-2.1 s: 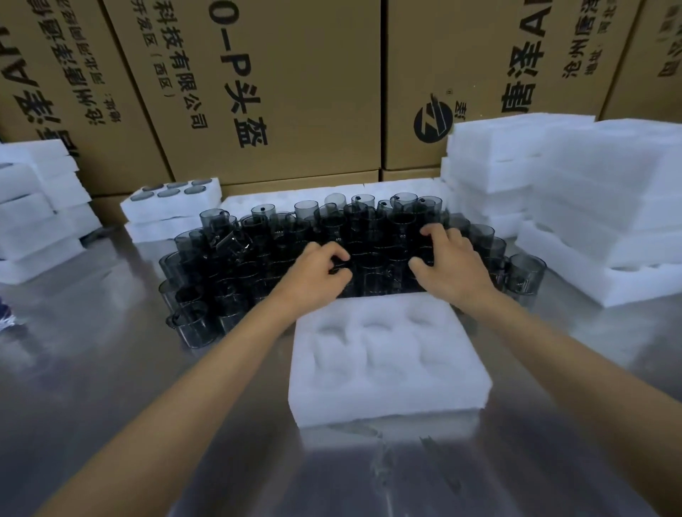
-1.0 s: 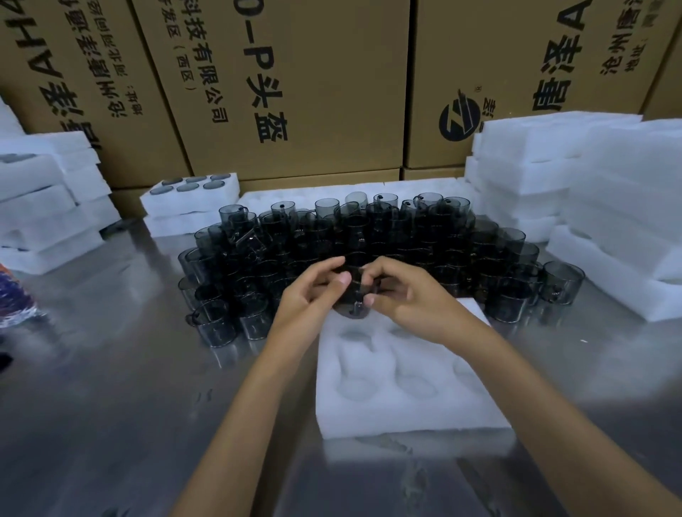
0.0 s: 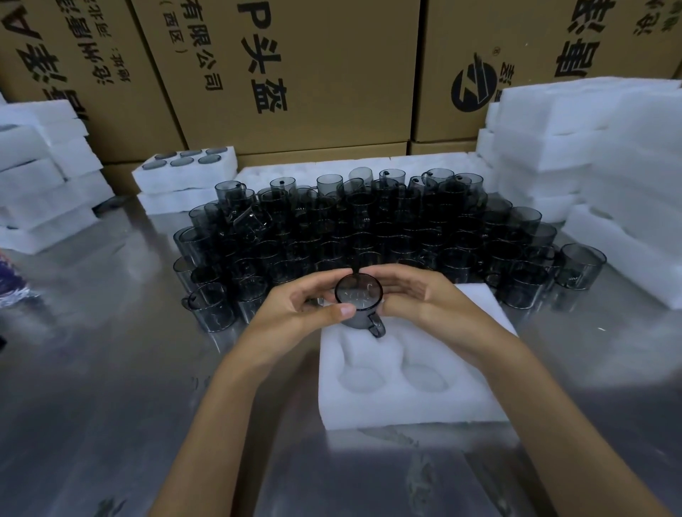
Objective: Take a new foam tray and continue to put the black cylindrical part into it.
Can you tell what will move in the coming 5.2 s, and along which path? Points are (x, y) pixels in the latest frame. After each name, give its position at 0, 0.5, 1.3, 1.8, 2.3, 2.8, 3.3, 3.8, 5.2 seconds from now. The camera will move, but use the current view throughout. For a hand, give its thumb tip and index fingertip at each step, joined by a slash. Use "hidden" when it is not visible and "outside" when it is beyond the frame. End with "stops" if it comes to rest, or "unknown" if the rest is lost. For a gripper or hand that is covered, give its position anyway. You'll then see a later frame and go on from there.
smoky black cup with handle: (359, 300) (359, 309) (361, 313) (362, 313) (369, 311) (377, 309) stops
smoky black cup with handle: hidden (308, 300) (307, 292) (309, 257) (438, 231) (423, 263) (417, 299) (415, 303) (414, 310)
left hand: (353, 310)/(352, 272) (354, 321)/(353, 288) (315, 297)/(319, 273) (314, 275)/(313, 267) (440, 270)/(423, 211) (418, 290)/(406, 229) (425, 317)/(405, 282) (423, 320)/(406, 288) (416, 315)/(409, 293)
right hand: (377, 310)/(359, 275) (368, 314)/(353, 282) (371, 312)/(357, 291) (370, 314)/(357, 290) (440, 241)/(440, 213) (430, 245)/(411, 220) (431, 269)/(413, 269) (426, 277)/(411, 272) (483, 258)/(472, 258)

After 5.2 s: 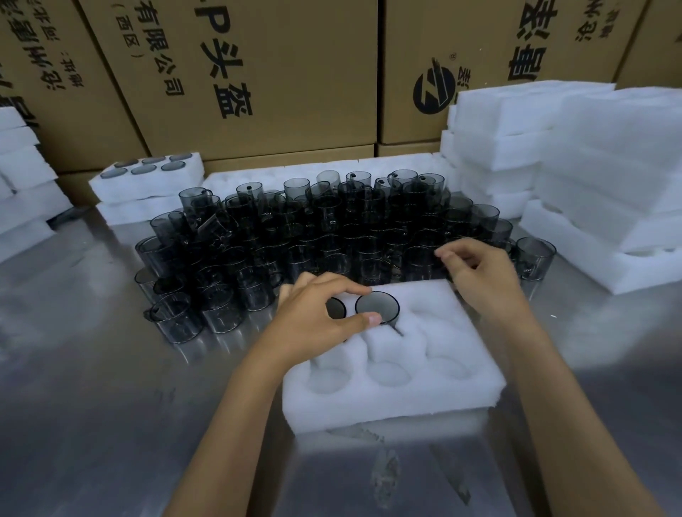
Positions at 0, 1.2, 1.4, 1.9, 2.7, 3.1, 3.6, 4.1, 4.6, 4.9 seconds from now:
smoky black cup with handle: (453, 263) (375, 256) (370, 257) (352, 253) (432, 292) (433, 297) (429, 298) (430, 300) (430, 302) (408, 287)
left hand: (379, 314)/(373, 293) (356, 293)/(344, 221) (352, 304)/(350, 226) (358, 279)/(336, 234) (373, 299)/(372, 282) stops
right hand: (443, 255)/(432, 255) (369, 283)/(383, 257) (382, 281)/(371, 249) (359, 284)/(353, 225) (421, 304)/(422, 275) (428, 279)/(423, 278) (405, 299)/(392, 279) (418, 305)/(402, 289) (418, 312)/(404, 296) (505, 249)/(494, 245)

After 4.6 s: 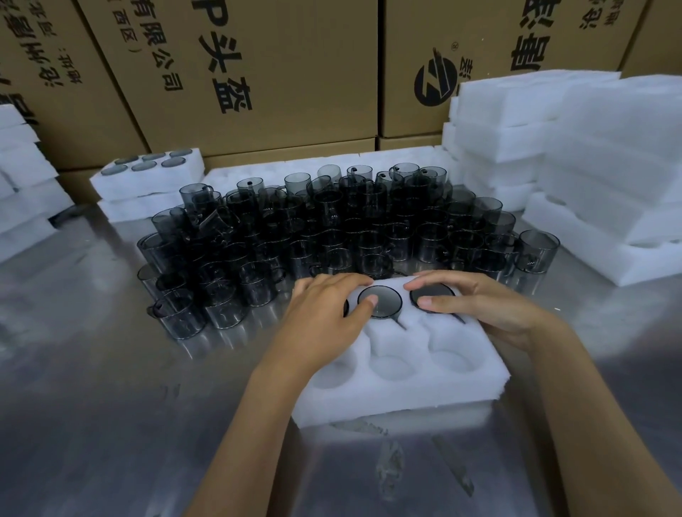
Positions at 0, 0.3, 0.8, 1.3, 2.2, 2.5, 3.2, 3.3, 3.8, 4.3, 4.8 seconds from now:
white foam tray: (392, 350) (392, 350) (392, 350) (386, 344) (365, 326) (366, 326) (366, 326) (369, 329) (372, 339) (368, 322) (365, 327)
smoky black cup with handle: (433, 296) (407, 281) stops
smoky black cup with handle: (492, 264) (492, 264) (490, 256) (437, 233) (442, 318) (435, 322) (428, 334) (416, 327) stops
smoky black cup with handle: hidden hidden hidden hidden hidden hidden hidden (401, 248) (391, 251) (380, 243) (364, 316)
left hand: (373, 291)/(374, 275) (372, 291)/(373, 274) (376, 293)/(375, 276) (371, 331)/(375, 271) (378, 286)/(391, 265) (414, 307)/(418, 290) (342, 286)/(332, 258) (337, 288)/(324, 260) (310, 295)/(326, 272) (291, 290)/(313, 264) (348, 324)/(358, 257)
right hand: (421, 306)/(406, 290) (508, 241)/(497, 238) (462, 251)/(478, 260) (415, 254)/(437, 207) (405, 323)/(424, 295) (396, 332)/(404, 303) (414, 313)/(409, 283) (426, 264)/(416, 255) (389, 259)/(383, 271) (404, 225)/(380, 232) (373, 285)/(362, 298)

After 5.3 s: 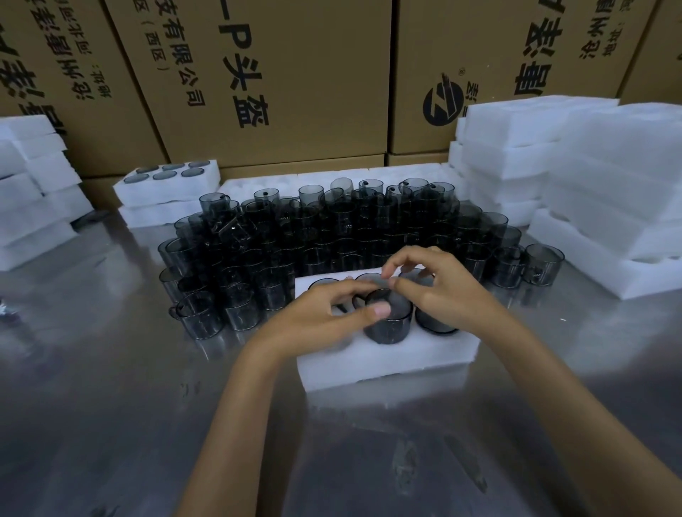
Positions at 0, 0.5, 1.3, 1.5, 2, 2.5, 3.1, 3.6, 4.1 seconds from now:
smoky black cup with handle: (387, 317) (386, 322) (384, 335) (384, 335) (383, 335) (372, 323) stops
smoky black cup with handle: hidden (349, 259) (349, 259) (350, 260) (350, 252) (366, 250) (338, 248) (336, 303) (327, 320)
left hand: (387, 308)/(393, 286) (374, 308)/(385, 276) (375, 322)/(385, 292) (381, 323)/(384, 294) (378, 318)/(382, 293) (357, 271)/(335, 226) (332, 278)/(331, 223) (329, 262)/(336, 259) (326, 276)/(318, 272)
right hand: (388, 282)/(383, 281) (389, 299)/(399, 307) (402, 262)/(395, 270) (357, 260)/(357, 271) (359, 243)/(370, 260) (378, 246)/(375, 258) (347, 274)/(352, 221) (314, 326)/(363, 306) (316, 316)/(335, 283)

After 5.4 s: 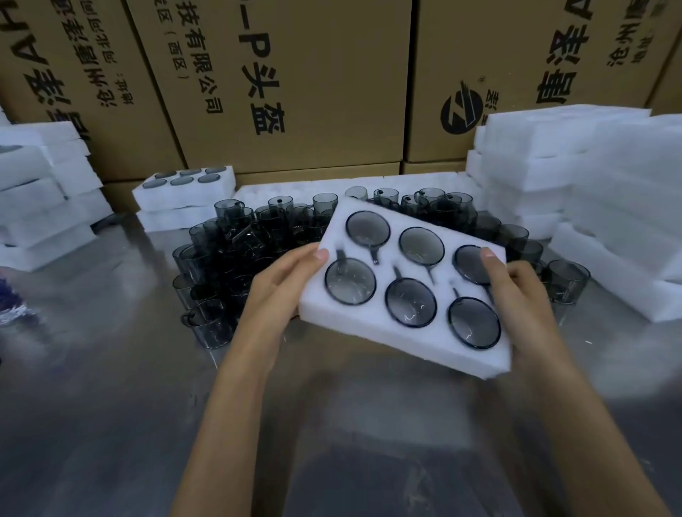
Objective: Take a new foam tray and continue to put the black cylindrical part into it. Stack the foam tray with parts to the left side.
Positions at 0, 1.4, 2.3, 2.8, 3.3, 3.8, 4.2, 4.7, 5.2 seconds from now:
white foam tray: (407, 286) (132, 215) (135, 232) (146, 237) (156, 242) stops
white foam tray: (645, 147) (645, 147) (645, 147) (645, 147) (645, 147) (645, 147) (645, 147) outside (441, 266)
left hand: (325, 251)/(329, 242) (137, 206)/(145, 202) (144, 216)/(150, 215) unknown
right hand: (485, 249)/(487, 279) (380, 281)/(375, 309) (381, 282)/(376, 315) (377, 282)/(373, 314) (378, 288)/(377, 317) (386, 291)/(387, 306) (588, 185)/(604, 137) (612, 184)/(611, 125) (496, 303)/(470, 275)

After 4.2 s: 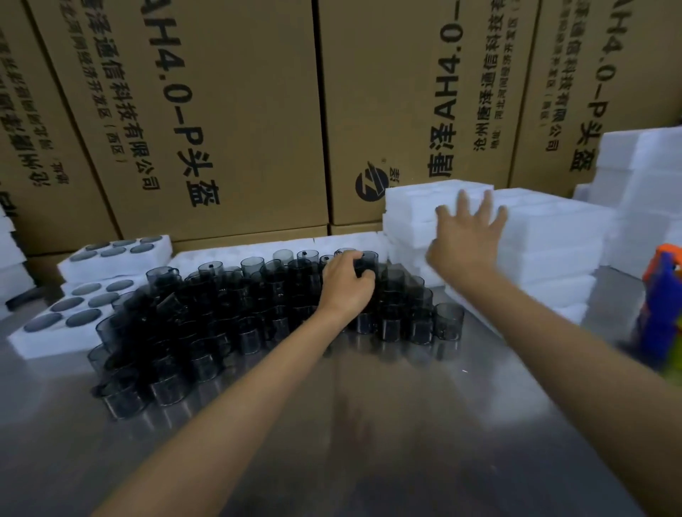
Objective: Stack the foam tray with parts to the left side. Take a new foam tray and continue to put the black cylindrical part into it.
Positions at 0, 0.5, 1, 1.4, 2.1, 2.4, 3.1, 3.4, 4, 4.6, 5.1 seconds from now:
white foam tray: (538, 219) (479, 194) (311, 314) (332, 394) (324, 391) (316, 387) stops
smoky black cup with handle: hidden hidden hidden hidden hidden (296, 297) (283, 293) (253, 295) (270, 310) (258, 344) (259, 347)
left hand: (366, 270)/(363, 252) (365, 287)/(362, 253) (238, 293)/(253, 298) (266, 364)/(272, 356) (266, 349)/(260, 342) (256, 344)/(251, 343) (252, 336)/(252, 339) (244, 324)/(214, 295) (278, 331)/(256, 292) (260, 364)/(254, 322) (258, 338)/(261, 328)
right hand: (437, 245)/(443, 211) (451, 244)/(443, 203) (373, 344)/(350, 323) (366, 359)/(357, 369) (345, 334)/(342, 330) (305, 308)/(304, 294) (290, 289)/(288, 296) (273, 310)/(271, 314) (295, 324)/(289, 326) (285, 354)/(275, 357) (285, 357)/(273, 327)

